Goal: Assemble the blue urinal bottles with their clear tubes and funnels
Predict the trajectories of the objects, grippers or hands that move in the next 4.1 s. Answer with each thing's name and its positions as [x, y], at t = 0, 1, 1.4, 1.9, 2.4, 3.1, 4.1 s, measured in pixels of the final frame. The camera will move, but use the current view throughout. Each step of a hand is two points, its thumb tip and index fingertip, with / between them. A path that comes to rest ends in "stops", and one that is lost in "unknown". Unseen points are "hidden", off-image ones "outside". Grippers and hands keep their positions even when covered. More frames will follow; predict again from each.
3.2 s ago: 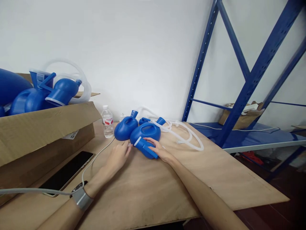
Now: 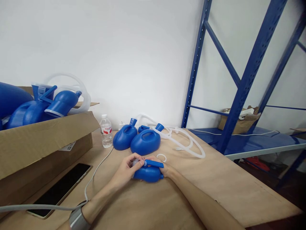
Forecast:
blue funnel with handle: [149, 172] [146, 169] [142, 166] [142, 168] [142, 169] [143, 168] [135, 158]
left hand: [144, 160]/[142, 162] [142, 158]/[139, 159] [138, 156]/[137, 157] [140, 159]/[140, 160] [142, 160]/[141, 161] [142, 162]/[144, 161] [133, 153]/[130, 149]

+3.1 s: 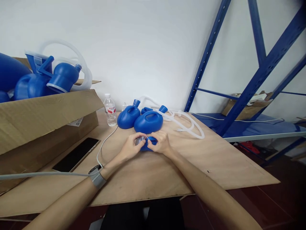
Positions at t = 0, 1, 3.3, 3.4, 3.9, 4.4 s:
blue funnel with handle: [146, 144] [138, 136] [141, 138] [141, 139] [140, 146] [140, 146]
small white ring: hidden [160, 133] [165, 111] [165, 112] hidden hidden
left hand: [146, 138]/[147, 138] [137, 131]/[133, 127] [146, 144]/[140, 125] [143, 139]/[137, 123] [135, 131]/[131, 121] [136, 132]/[132, 121]
right hand: [148, 140]/[148, 140] [158, 135]/[157, 129] [162, 109]/[162, 109] [163, 111]/[162, 110] [162, 111]/[161, 111] [159, 111]/[157, 110]

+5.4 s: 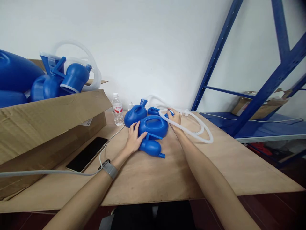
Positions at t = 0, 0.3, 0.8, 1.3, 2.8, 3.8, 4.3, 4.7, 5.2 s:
blue funnel with handle: [152, 147] [152, 147] [152, 147] [152, 147] [151, 142] [149, 145] [150, 145] [154, 148] [147, 140]
clear corrugated tube: [204, 140] [204, 140] [204, 140] [207, 128] [209, 155] [211, 157] [211, 158] [211, 159] [216, 159]
left hand: [145, 131]/[140, 121] [145, 131]/[140, 120] [144, 131]/[140, 120] [144, 130]/[141, 121] [149, 147]/[145, 132] [142, 150]/[147, 139] [141, 149]/[148, 142] [141, 151]/[153, 153] [144, 146]/[144, 133]
right hand: [168, 111]/[166, 109] [169, 110]/[168, 109] [167, 120]/[167, 117] [194, 137]/[189, 130] [167, 140]/[164, 139] [163, 146]/[166, 151] unknown

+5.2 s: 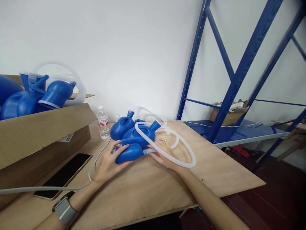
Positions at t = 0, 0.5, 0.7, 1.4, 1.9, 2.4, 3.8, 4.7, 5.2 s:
blue funnel with handle: [130, 153] [132, 154] [132, 155] [133, 156] [133, 156] [133, 153] [133, 156] [133, 159] [134, 163]
clear corrugated tube: [186, 165] [184, 165] [184, 165] [185, 166] [184, 166] [184, 167] [189, 184] [190, 185] [188, 181]
left hand: [128, 158]/[128, 145] [130, 159]/[131, 148] [130, 160]/[132, 149] [130, 160]/[133, 149] [130, 161]/[132, 150] [130, 158]/[131, 147] [131, 163]/[131, 149] [128, 164]/[130, 154] [124, 163]/[129, 159]
right hand: [150, 153]/[147, 147] [149, 154]/[145, 152] [148, 155]/[144, 153] [150, 157]/[146, 155] [151, 155]/[150, 157] [150, 152]/[145, 148] [153, 155]/[152, 169] [147, 161]/[154, 172] [147, 163]/[157, 173]

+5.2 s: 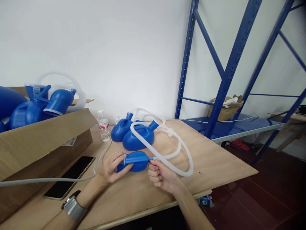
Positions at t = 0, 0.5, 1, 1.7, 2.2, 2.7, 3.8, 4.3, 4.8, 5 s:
clear corrugated tube: [185, 174] [192, 181] [186, 171] [207, 145] [187, 139] [192, 159] [191, 163] stops
left hand: [125, 162]/[130, 158] [125, 162]/[130, 157] [131, 162]/[132, 151] [129, 161]/[131, 151] [129, 161]/[131, 151] [129, 162]/[133, 153] stops
right hand: [147, 161]/[157, 169] [146, 162]/[156, 170] [149, 161]/[153, 173] [216, 145]/[218, 141] [194, 141]/[194, 134] [154, 159]/[151, 152] [156, 157]/[152, 158] [155, 160]/[150, 158] [155, 159]/[151, 156] [155, 158]/[151, 160]

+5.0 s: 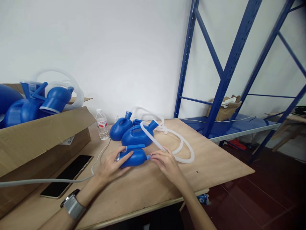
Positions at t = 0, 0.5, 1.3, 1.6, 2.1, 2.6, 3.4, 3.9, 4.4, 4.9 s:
blue funnel with handle: [133, 157] [136, 161] [142, 172] [142, 172] [144, 174] [143, 170] [123, 148] [113, 136] [114, 140] [115, 140]
clear corrugated tube: [188, 161] [188, 161] [194, 137] [187, 136] [191, 138] [194, 138] [155, 185] [153, 187] [149, 189] [151, 187]
left hand: [128, 162]/[133, 152] [130, 165]/[135, 157] [132, 185]/[135, 187] [133, 187]/[134, 187] [138, 188]/[134, 185] [135, 180]/[135, 182] unknown
right hand: [153, 157]/[149, 159] [151, 157]/[149, 156] [153, 161]/[152, 159] [153, 162]/[151, 159] [150, 162]/[148, 160] [151, 159]/[152, 159] [159, 157]/[156, 149] [170, 159]/[173, 146] [157, 130]/[156, 126] [173, 117]/[172, 115]

